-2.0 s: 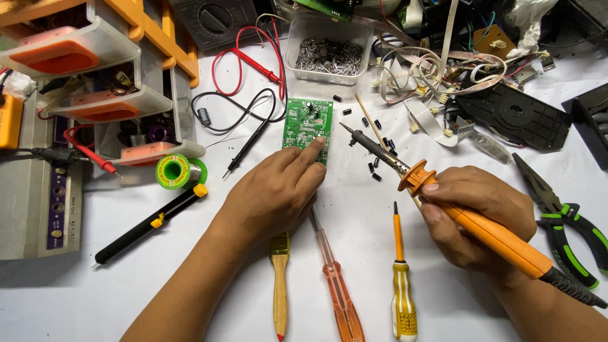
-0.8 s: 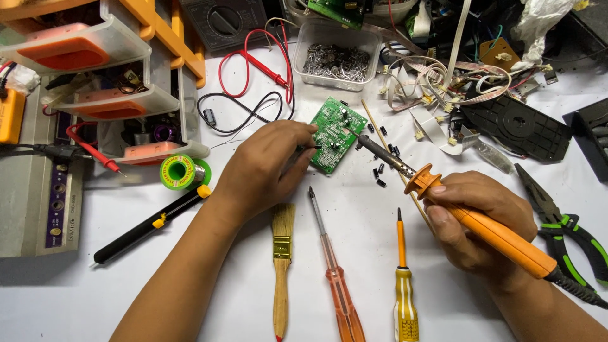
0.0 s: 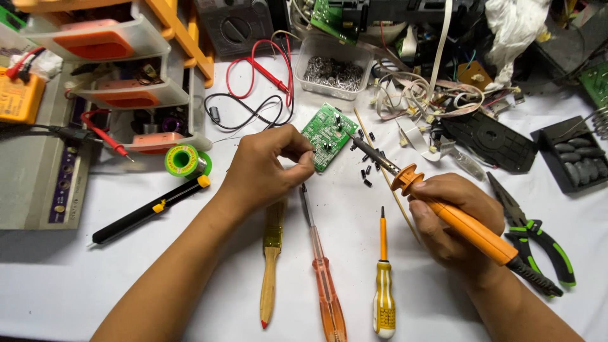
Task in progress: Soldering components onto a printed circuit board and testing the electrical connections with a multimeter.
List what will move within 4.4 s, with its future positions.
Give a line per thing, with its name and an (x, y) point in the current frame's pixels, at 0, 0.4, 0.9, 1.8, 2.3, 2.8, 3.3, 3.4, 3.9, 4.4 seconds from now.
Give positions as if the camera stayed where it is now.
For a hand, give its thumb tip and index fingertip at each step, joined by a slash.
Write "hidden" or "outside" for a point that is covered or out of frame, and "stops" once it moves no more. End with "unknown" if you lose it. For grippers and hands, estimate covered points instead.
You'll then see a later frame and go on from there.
small black capacitor: (315, 155) (311, 151) (315, 148) (322, 143) (320, 142) (321, 144) (320, 144) (320, 145) (321, 145) (317, 155)
left hand: (308, 157)/(306, 156) (309, 154)/(306, 153) (319, 154)/(325, 150) (307, 145)/(314, 144) (318, 151)/(320, 149) (319, 151)/(319, 148) (318, 152)/(314, 144) (319, 152)/(315, 146) (323, 153)/(315, 149) (317, 160)/(317, 156)
right hand: (419, 201)/(419, 189) (417, 199)/(416, 188) (411, 198)/(411, 188) (407, 199)/(411, 187) stops

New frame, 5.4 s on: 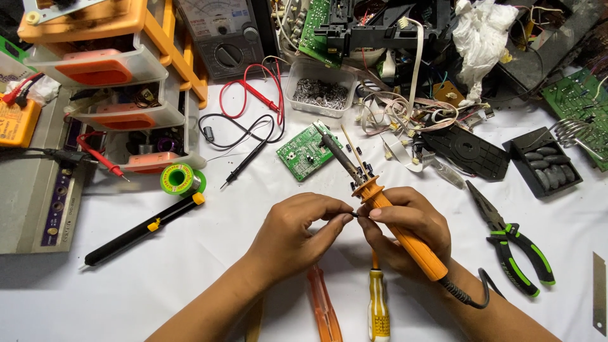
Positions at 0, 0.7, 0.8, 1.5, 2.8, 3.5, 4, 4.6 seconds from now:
orange soldering iron: (389, 216) (394, 212) (396, 210) (405, 210) (386, 232) (379, 229) (377, 224) (375, 220)
small black capacitor: (354, 215) (355, 214) (357, 213) (306, 158) (312, 160) stops
left hand: (350, 218)/(350, 214) (351, 218)/(350, 211) (354, 216)/(350, 211) (296, 164)/(302, 158) (304, 161)/(306, 159) stops
right hand: (362, 222)/(377, 214) (364, 222)/(382, 210) (366, 221)/(384, 209) (381, 218)/(392, 206) (372, 231)/(366, 224) (365, 228)/(360, 220) (363, 222)/(359, 216) (361, 217)/(356, 210)

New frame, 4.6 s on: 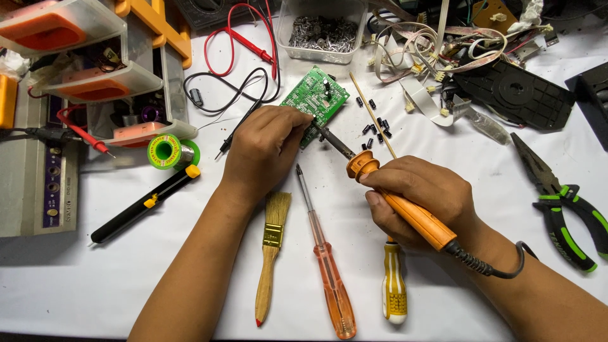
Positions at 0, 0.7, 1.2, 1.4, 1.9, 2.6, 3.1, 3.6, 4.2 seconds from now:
orange soldering iron: (389, 192) (388, 189) (394, 193) (401, 195) (406, 193) (410, 195) (417, 192) (430, 195) (443, 198)
small green circuit board: (313, 104) (313, 103) (313, 103) (312, 102) (311, 104) (310, 104) (310, 104) (304, 103) (298, 114)
small black capacitor: (313, 120) (314, 119) (314, 119) (314, 119) (312, 119) (312, 120) (310, 118) (301, 112) (297, 115)
left hand: (303, 120)/(306, 122) (303, 121)/(307, 120) (303, 121)/(308, 121) (303, 121)/(308, 121) (303, 122)/(307, 122) (304, 121)/(309, 120) (315, 138)/(305, 118) (303, 133)/(294, 111) (295, 139)/(291, 117)
right hand: (371, 189)/(365, 180) (373, 186)/(367, 180) (377, 191)/(373, 179) (383, 189)/(378, 180) (391, 188)/(385, 181) (395, 190)/(386, 184) (402, 188)/(395, 176) (418, 186)/(409, 178) (427, 192)/(422, 180)

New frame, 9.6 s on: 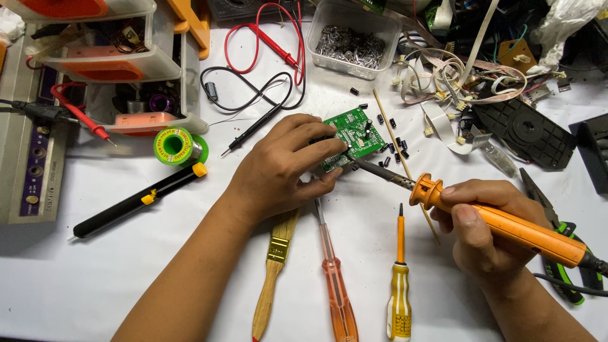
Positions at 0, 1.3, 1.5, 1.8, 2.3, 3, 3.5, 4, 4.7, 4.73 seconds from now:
orange soldering iron: (473, 213) (474, 214) (472, 215) (472, 213) (474, 213) (474, 215) (533, 231) (567, 216) stops
right hand: (462, 204)/(450, 196) (464, 207)/(450, 198) (462, 205)/(449, 197) (463, 205)/(449, 197) (464, 205)/(449, 197) (465, 205)/(451, 198) (526, 220)/(505, 211) (551, 205)/(532, 196) (549, 201)/(530, 189) (549, 201)/(530, 189)

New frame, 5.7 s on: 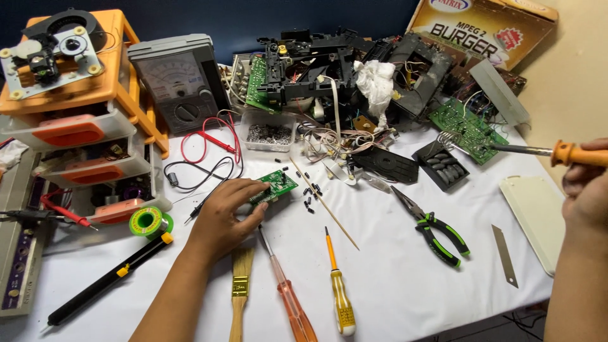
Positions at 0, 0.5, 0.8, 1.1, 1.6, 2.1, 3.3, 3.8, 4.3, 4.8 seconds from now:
orange soldering iron: (589, 157) (544, 140) (525, 140) (513, 144) (509, 152) (500, 152) stops
small green circuit board: (270, 187) (269, 187) (264, 186) (258, 181) (262, 180) (266, 187) (281, 196) (283, 196) (286, 198) (293, 201)
small black capacitor: hidden hidden hidden (253, 182) hidden hidden hidden hidden (275, 205) hidden
left hand: (265, 206)/(269, 185) (264, 205)/(266, 187) (256, 200)/(260, 182) (249, 197)/(249, 172) (261, 207)/(255, 190) (266, 220)/(256, 208) (269, 221)/(276, 220) (269, 221)/(277, 226) (273, 220)/(277, 215) (272, 210)/(277, 202)
right hand: (604, 147)/(587, 148) (559, 122)/(538, 134) (542, 125)/(523, 133) (525, 132)/(507, 135) (517, 156)/(518, 144) (420, 203)/(417, 187) (318, 206)/(312, 185) (318, 207)/(314, 185) (319, 202)/(315, 188) (318, 194)/(316, 186)

